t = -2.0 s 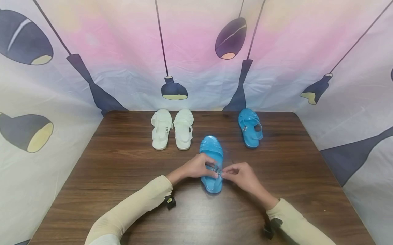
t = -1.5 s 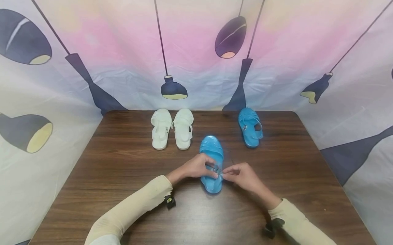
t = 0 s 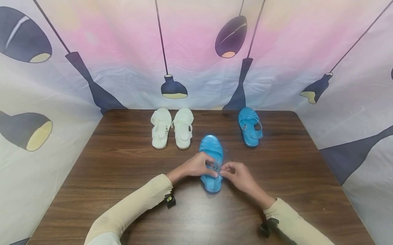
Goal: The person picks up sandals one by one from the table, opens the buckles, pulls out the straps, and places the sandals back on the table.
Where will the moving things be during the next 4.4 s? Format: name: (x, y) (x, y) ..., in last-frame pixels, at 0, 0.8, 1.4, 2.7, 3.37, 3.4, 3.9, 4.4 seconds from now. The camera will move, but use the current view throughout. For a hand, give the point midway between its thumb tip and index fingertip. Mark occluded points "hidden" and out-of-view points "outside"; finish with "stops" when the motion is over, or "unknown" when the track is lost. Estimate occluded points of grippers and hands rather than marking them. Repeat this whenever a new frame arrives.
right hand: (216, 173) (217, 169) (217, 169) (227, 169) (230, 180) (230, 180) (217, 172) (212, 172)

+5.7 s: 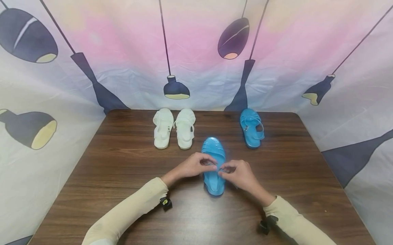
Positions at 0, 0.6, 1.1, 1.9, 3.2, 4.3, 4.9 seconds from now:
left hand: (212, 167) (212, 168) (203, 162) (217, 167) (211, 169) (210, 169) (211, 162)

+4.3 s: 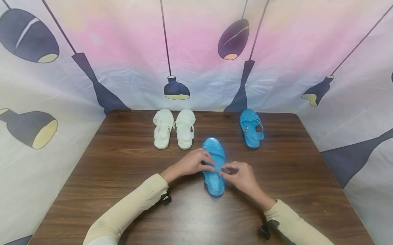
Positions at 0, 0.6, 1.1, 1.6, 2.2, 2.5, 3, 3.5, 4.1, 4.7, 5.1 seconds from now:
blue sandal: (214, 167) (215, 167) (215, 166) (215, 167) (215, 167) (214, 167) (215, 166) (220, 158) (226, 140) (227, 131) (228, 130)
left hand: (210, 169) (211, 162) (217, 159) (203, 161) (202, 176) (205, 176) (208, 176) (212, 165) (218, 146) (219, 132) (220, 129)
right hand: (216, 172) (218, 172) (221, 171) (221, 170) (217, 175) (216, 175) (218, 174) (223, 164) (229, 145) (229, 131) (230, 129)

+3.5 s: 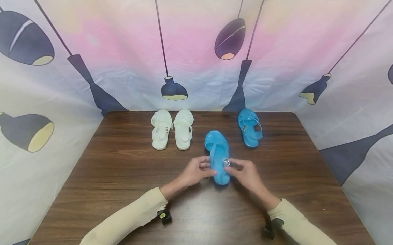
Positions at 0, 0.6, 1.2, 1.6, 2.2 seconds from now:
blue sandal: (219, 158) (225, 139) (225, 131) (226, 129) (228, 130)
left hand: (211, 166) (217, 146) (217, 132) (218, 129) (221, 132)
right hand: (221, 164) (227, 145) (227, 131) (228, 128) (230, 130)

